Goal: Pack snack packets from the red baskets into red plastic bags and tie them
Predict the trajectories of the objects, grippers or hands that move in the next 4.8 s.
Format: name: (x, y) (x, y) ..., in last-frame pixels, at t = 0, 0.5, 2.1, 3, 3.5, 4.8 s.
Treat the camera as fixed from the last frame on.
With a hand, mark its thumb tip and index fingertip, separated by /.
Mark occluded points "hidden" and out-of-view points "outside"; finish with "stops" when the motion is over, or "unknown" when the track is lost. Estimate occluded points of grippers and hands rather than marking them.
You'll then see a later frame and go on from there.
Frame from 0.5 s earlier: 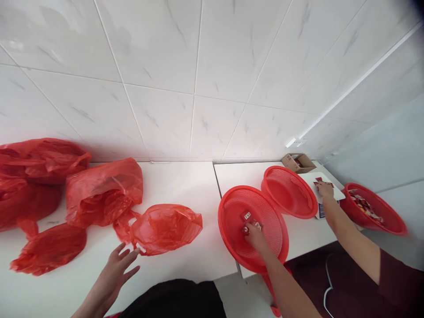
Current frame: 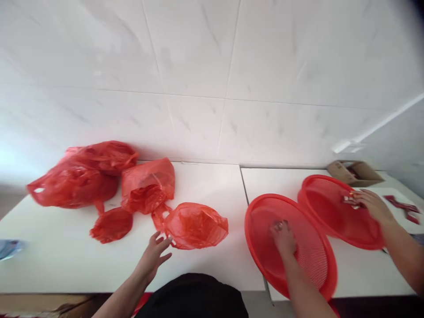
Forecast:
red plastic bag: (195, 226) (195, 226) (193, 225) (183, 227) (185, 224) (185, 235)
bunch of red snack packets: hidden (279, 222) (190, 226) (190, 226) (189, 222) (187, 230)
left hand: (167, 235)/(158, 231) (168, 235)/(159, 232) (173, 233)/(171, 226) (165, 237)/(164, 226) (171, 226)/(171, 210) (157, 233)/(169, 224)

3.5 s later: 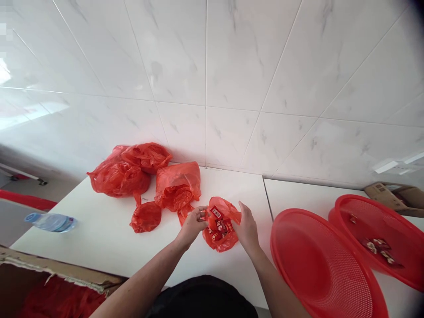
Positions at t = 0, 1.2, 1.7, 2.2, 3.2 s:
red plastic bag: (221, 224) (228, 234) (233, 239) (231, 257) (226, 254)
bunch of red snack packets: (219, 224) (220, 231) (227, 236) hidden hidden
left hand: (211, 223)/(209, 209) (204, 226)/(214, 221) (210, 230)/(224, 226) (230, 256)/(231, 243) (219, 242)/(221, 240)
right hand: (234, 219)/(237, 206) (251, 225)/(249, 225) unknown

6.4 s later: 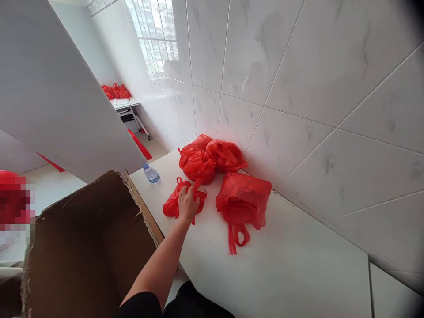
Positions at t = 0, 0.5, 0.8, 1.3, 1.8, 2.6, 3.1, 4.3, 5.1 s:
red plastic bag: hidden (237, 206) (248, 214) (277, 290) outside outside outside outside outside
left hand: (196, 199)/(195, 188) (250, 222)/(244, 202) (244, 219)/(242, 216) (267, 272)/(263, 267) (248, 244)/(243, 242) (293, 281)/(290, 280) (267, 259)/(259, 252) (263, 292)/(276, 297) (250, 250)/(255, 247)

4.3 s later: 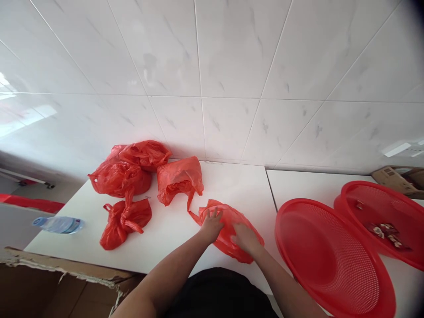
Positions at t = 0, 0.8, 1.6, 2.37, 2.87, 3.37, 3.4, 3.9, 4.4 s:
red plastic bag: (231, 230) (225, 228) (221, 249) stops
red plastic bag with a loose strip: hidden (188, 197) (177, 210) (200, 240) (195, 233) (186, 229) (186, 228) (181, 250) (183, 236)
left hand: (216, 235)/(225, 230) (195, 216)/(198, 212) (171, 227)/(173, 227) (196, 250)/(188, 221) (156, 219)/(153, 223) (173, 240)/(163, 220) (177, 241)/(171, 220) (180, 229)/(182, 232) (169, 226)/(170, 224)
right hand: (236, 234)/(231, 229) (228, 260)/(220, 255) (217, 265)/(211, 260) (206, 229)/(212, 216) (235, 227)/(232, 220) unknown

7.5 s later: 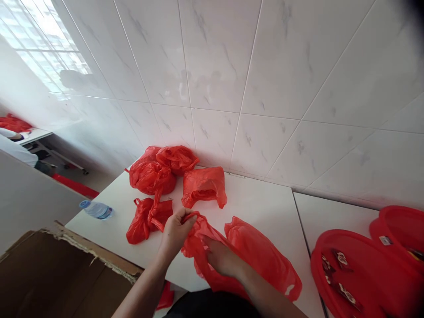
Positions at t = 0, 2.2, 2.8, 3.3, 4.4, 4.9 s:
red plastic bag: (264, 257) (271, 251) (278, 258) (284, 260) (280, 263) (279, 263)
red plastic bag with a loose strip: (209, 254) (248, 196) stops
bunch of red snack packets: (338, 278) (332, 266) (325, 257) hidden (256, 259) (256, 259)
small red snack packet: hidden hidden hidden (363, 304) (338, 293) (319, 265)
left hand: (198, 218)/(197, 220) (240, 233)/(227, 225) (243, 238)/(233, 229) (249, 237)/(240, 230) (251, 242)/(241, 231) (249, 243)/(240, 231)
right hand: (202, 249)/(195, 236) (344, 291)/(337, 285) (323, 272)/(326, 246) unknown

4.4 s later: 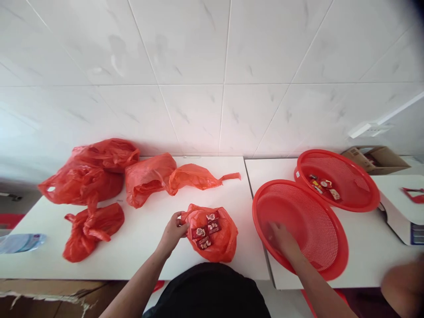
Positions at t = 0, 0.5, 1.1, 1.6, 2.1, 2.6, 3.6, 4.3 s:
red plastic bag: (212, 233) (211, 233) (212, 238) (209, 242) (189, 245) (197, 244) (200, 247) (213, 246)
small red snack packet: (271, 233) (248, 221) (212, 231) hidden hidden hidden hidden hidden
left hand: (191, 223)/(186, 214) (189, 224)/(185, 215) (184, 226)/(184, 216) (172, 218)/(171, 221) (179, 249)/(189, 244) (189, 241)/(195, 245) (189, 244)/(188, 242) (199, 253)/(209, 228)
right hand: (274, 234)/(270, 227) (244, 223)/(241, 220) (235, 263)/(223, 241) (241, 226)/(234, 219) (186, 257)/(182, 232) (192, 237)/(189, 241) (211, 224)/(207, 224) (225, 227)/(228, 222)

